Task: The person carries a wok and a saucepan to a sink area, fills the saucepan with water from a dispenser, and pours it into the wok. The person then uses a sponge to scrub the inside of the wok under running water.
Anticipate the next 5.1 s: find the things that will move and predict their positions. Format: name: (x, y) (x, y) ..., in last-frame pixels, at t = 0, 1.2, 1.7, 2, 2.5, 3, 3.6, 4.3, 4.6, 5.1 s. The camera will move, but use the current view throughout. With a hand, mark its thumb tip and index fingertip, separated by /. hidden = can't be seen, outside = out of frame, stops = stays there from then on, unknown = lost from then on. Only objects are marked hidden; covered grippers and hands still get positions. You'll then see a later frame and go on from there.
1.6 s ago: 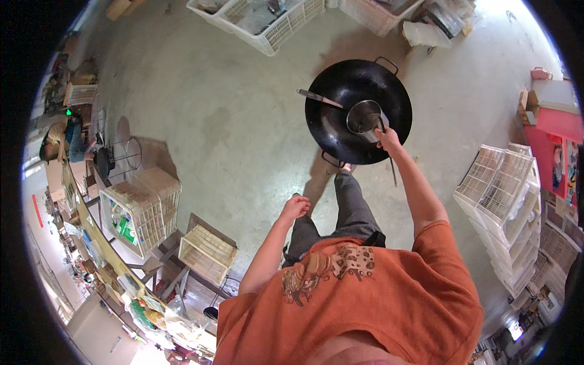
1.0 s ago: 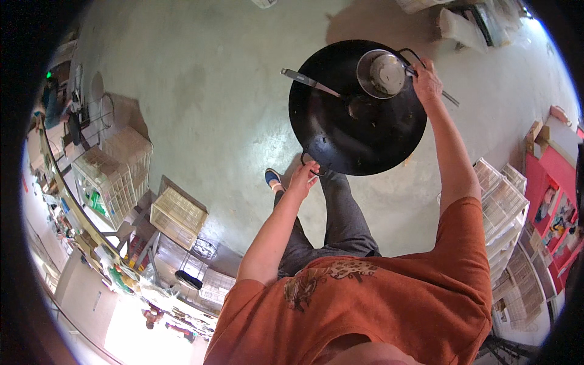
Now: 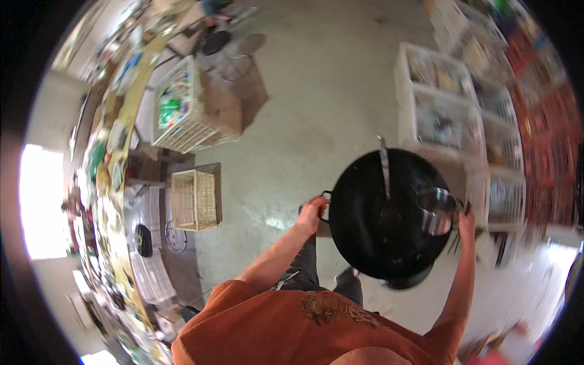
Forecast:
large black wok: (391, 214) outside outside outside outside outside outside outside outside outside
small steel saucepan: (436, 211) outside outside outside outside outside outside outside outside outside
metal spatula with dark handle: (387, 181) outside outside outside outside outside outside outside outside outside
pair of black chopsticks: (461, 228) outside outside outside outside outside outside outside outside outside
left hand: (323, 198)/(327, 201) outside outside outside outside outside outside outside outside outside
right hand: (461, 210)/(461, 212) outside outside outside outside outside outside outside outside outside

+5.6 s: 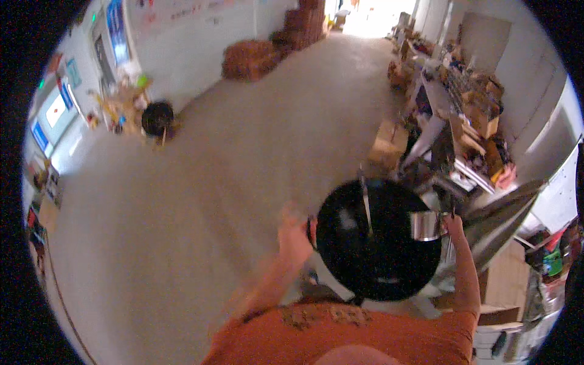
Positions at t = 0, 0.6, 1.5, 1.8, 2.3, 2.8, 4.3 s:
large black wok: (379, 240) (338, 121) (324, 65) (325, 57) (318, 42) (327, 42) (342, 26)
small steel saucepan: (425, 225) (383, 129) (358, 76) (358, 69) (346, 51) (357, 50) (360, 31)
metal spatula with dark handle: (367, 208) (330, 103) (321, 56) (324, 51) (317, 38) (328, 38) (340, 24)
pair of black chopsticks: (453, 218) (403, 132) (371, 77) (369, 67) (355, 49) (365, 47) (365, 29)
left hand: (293, 216)/(306, 215) (279, 102)/(290, 102) (287, 50)/(294, 51) (293, 43)/(299, 45) (292, 31)/(296, 33) (304, 30)/(308, 32) (325, 19)/(327, 20)
right hand: (443, 214)/(441, 218) (399, 121)/(398, 127) (370, 70)/(370, 72) (367, 63)/(367, 65) (353, 46)/(355, 49) (363, 45)/(364, 48) (364, 28)/(365, 30)

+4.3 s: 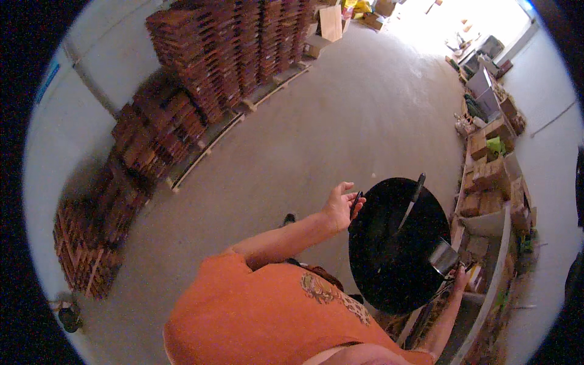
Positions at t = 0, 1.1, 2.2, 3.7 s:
large black wok: (400, 246) (441, 103) (447, 56) (450, 41)
small steel saucepan: (443, 256) (463, 131) (461, 73) (460, 51)
metal spatula with dark handle: (407, 213) (442, 90) (446, 51) (450, 39)
pair of black chopsticks: (455, 278) (476, 141) (468, 77) (466, 53)
left hand: (349, 183)/(359, 195) (418, 65)/(422, 71) (431, 36)/(433, 40) (439, 29)/(441, 31)
right hand: (460, 267)/(456, 267) (476, 133)/(474, 136) (469, 73)/(467, 74) (465, 51)/(464, 52)

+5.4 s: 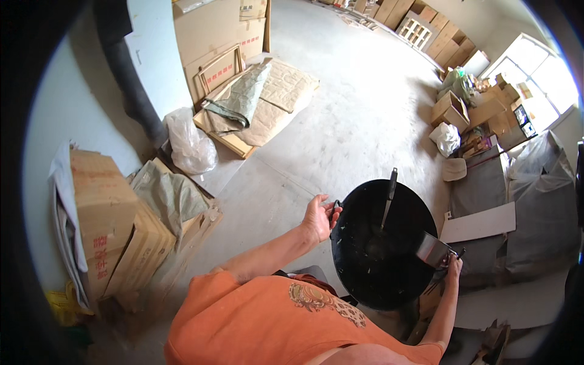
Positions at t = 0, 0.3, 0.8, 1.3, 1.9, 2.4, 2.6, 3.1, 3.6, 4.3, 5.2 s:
large black wok: (384, 245) (400, 191) (395, 100) (397, 77) (375, 36) (365, 26) (357, 18) (343, 6) outside outside outside
small steel saucepan: (433, 250) (436, 200) (426, 115) (422, 92) (395, 43) (382, 33) (371, 23) (358, 10) (340, 1) outside outside
metal spatula with dark handle: (387, 208) (395, 165) (390, 83) (391, 67) (369, 29) (360, 21) (350, 13) (338, 2) outside outside outside
pair of black chopsticks: (451, 266) (455, 209) (441, 123) (435, 97) (405, 45) (391, 33) (380, 23) (365, 10) (347, 1) outside outside
left hand: (324, 198)/(334, 207) (354, 139)/(362, 148) (358, 69)/(365, 74) (367, 49)/(373, 54) (350, 23)/(355, 26) (343, 13)/(347, 16) (335, 8)/(339, 10) outside outside outside outside
right hand: (453, 254)/(449, 256) (453, 200)/(450, 204) (440, 115)/(439, 117) (434, 90)/(433, 93) (403, 41)/(403, 43) (389, 30)/(388, 32) (377, 20)/(377, 21) (363, 7)/(363, 9) outside outside outside

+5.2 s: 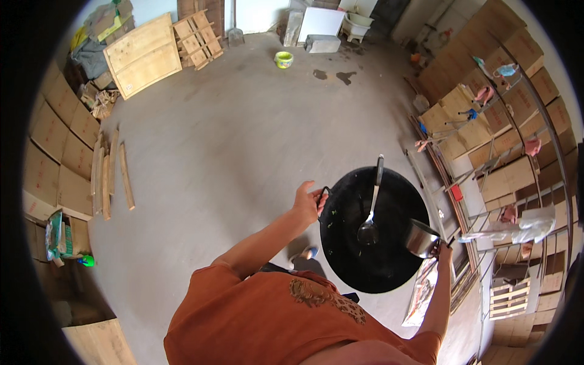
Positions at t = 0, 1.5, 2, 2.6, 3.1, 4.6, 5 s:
large black wok: (374, 230) (394, 63) (385, 41) (381, 30) (369, 24) (351, 38) (352, 39)
small steel saucepan: (422, 239) (414, 69) (402, 49) (391, 37) (378, 30) (355, 46) (353, 49)
metal spatula with dark handle: (374, 198) (387, 61) (379, 40) (372, 33) (361, 28) (343, 42) (342, 41)
pair of black chopsticks: (441, 258) (429, 82) (414, 60) (399, 43) (386, 34) (365, 49) (362, 53)
left hand: (312, 181)/(325, 190) (361, 55)/(365, 59) (357, 37)/(361, 40) (353, 33)/(356, 35) (347, 33)/(348, 34) (333, 47)/(332, 48) (341, 49)/(340, 52)
right hand: (441, 240)/(438, 244) (425, 79)/(425, 81) (412, 57)/(412, 58) (397, 41)/(397, 42) (383, 33)/(384, 34) (361, 48)/(361, 48) (363, 53)/(362, 53)

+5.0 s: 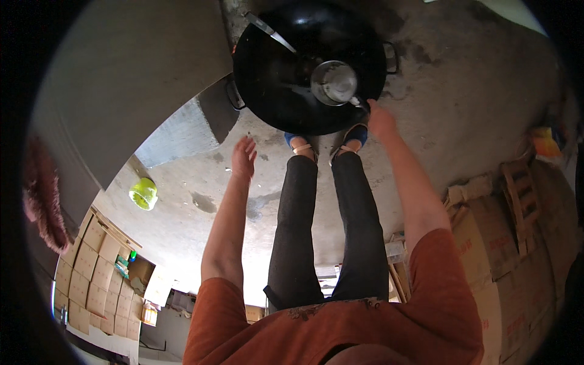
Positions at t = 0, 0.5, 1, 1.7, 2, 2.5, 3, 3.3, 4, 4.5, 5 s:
small steel saucepan: (334, 83) (310, 80) stops
pair of black chopsticks: (368, 108) (438, 178) (562, 88) (559, 106) (531, 203) (434, 257) (386, 259) (374, 252) (396, 255) (473, 237) (474, 196)
pale green plastic basin: hidden hidden hidden outside (530, 109) (458, 208) (418, 219) (408, 217) (413, 220) (416, 224) (416, 224)
left hand: (244, 140)/(246, 136) (283, 178)/(280, 164) unknown
right hand: (372, 113)/(370, 105) (432, 174)/(431, 173) unknown

